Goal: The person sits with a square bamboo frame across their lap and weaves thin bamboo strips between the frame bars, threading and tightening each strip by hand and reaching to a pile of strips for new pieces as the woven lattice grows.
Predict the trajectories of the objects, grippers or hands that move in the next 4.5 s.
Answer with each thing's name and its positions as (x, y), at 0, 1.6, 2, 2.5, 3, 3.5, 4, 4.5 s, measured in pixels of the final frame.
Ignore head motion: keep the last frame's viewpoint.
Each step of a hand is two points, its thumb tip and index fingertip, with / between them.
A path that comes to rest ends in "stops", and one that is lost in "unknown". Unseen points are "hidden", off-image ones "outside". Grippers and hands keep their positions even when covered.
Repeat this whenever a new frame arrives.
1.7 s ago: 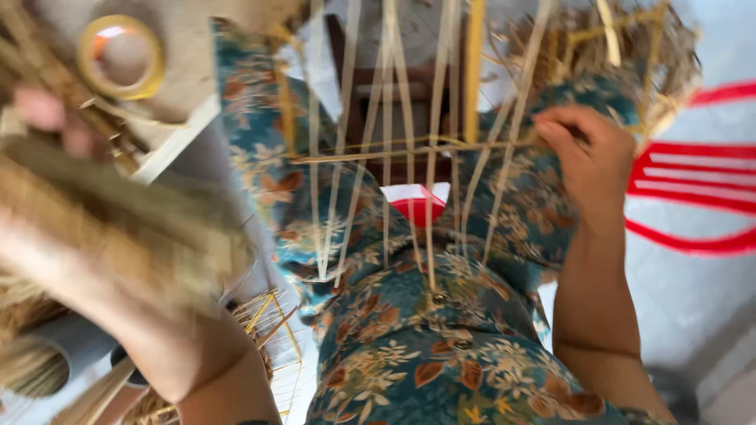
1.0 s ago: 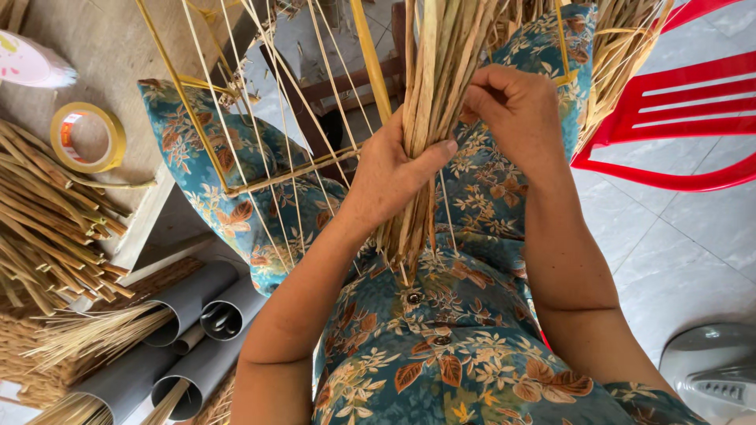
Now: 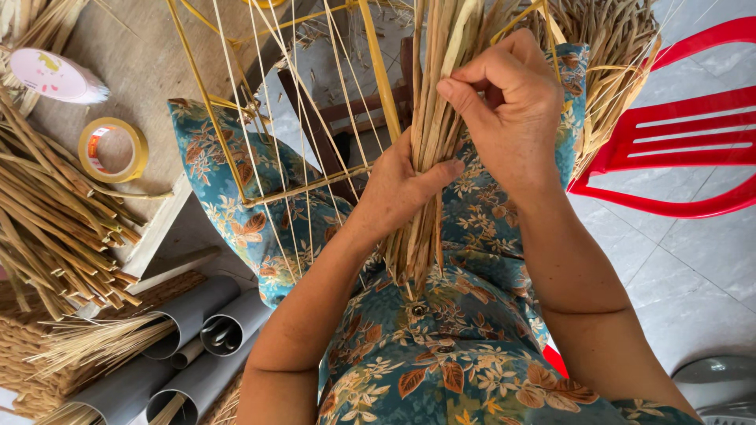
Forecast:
yellow square frame with thin bamboo ribs: (372, 68) (385, 24) (370, 40) (372, 60) (375, 84) (376, 85) (377, 91) (377, 93)
tied bundle of dried flat strips: (439, 112) hidden (63, 181) stops
single flat tan weaving strip: (463, 59) (488, 104) (473, 108) (473, 117) (515, 121) (576, 132) (563, 137) (547, 132)
right hand: (443, 81)/(460, 85) (477, 125)/(474, 118) (467, 123)/(464, 120) (463, 140)/(459, 138) (512, 129)/(506, 129) (649, 103)/(637, 110) (610, 103)/(599, 112) (614, 118)/(572, 120)

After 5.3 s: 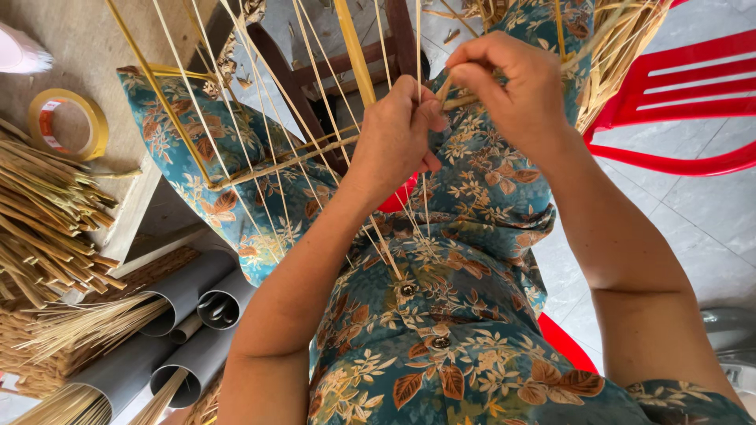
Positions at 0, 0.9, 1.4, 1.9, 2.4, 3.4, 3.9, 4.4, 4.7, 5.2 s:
yellow square frame with thin bamboo ribs: (351, 45) (352, 43) (349, 43) (348, 45) (327, 35) (322, 12) (329, 30) (346, 54) (346, 64) (351, 82)
single flat tan weaving strip: (472, 89) (441, 41) (412, 47) (442, 83) (411, 36) (409, 9) (417, 41) (413, 57) (419, 69) (427, 84)
thin pale bamboo stick: hidden hidden hidden hidden hidden (600, 116) (711, 101) (437, 87) (439, 126) (450, 140)
left hand: (435, 101)/(431, 107) (435, 99)/(437, 110) (434, 94)/(431, 118) (430, 109)/(433, 107) (416, 105)/(417, 120) (413, 103)/(412, 115) (421, 99)/(414, 97) (424, 94)/(419, 99) (427, 97)/(423, 92) (427, 97)/(422, 81)
right hand: (453, 78)/(459, 63) (498, 84)/(487, 91) (436, 111)/(432, 99) (474, 55)/(460, 75) (653, 87)/(644, 85) (604, 106)/(603, 109) outside (454, 36)/(452, 45) (445, 77)/(445, 75) (489, 114)/(489, 121)

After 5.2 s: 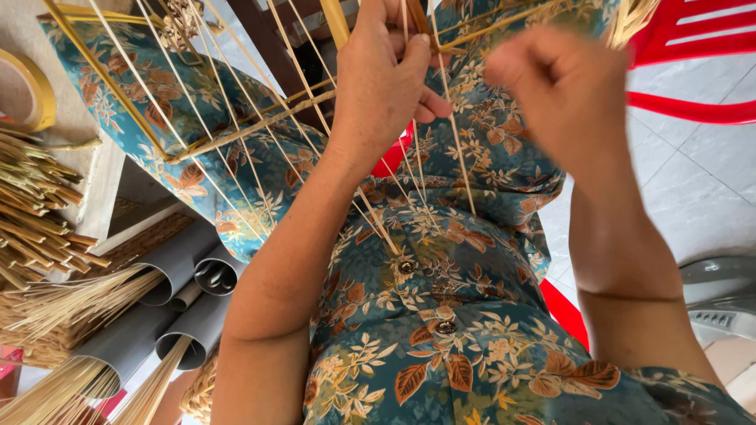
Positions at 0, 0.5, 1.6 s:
yellow square frame with thin bamboo ribs: (325, 18) outside outside
single flat tan weaving strip: (418, 17) (405, 2) outside
thin pale bamboo stick: (446, 89) (435, 83) (436, 74)
left hand: (418, 34)/(412, 14) (414, 34)/(392, 21) (423, 31)/(429, 35)
right hand: (493, 53)/(493, 62) (446, 141)/(452, 148) (460, 58)/(449, 59)

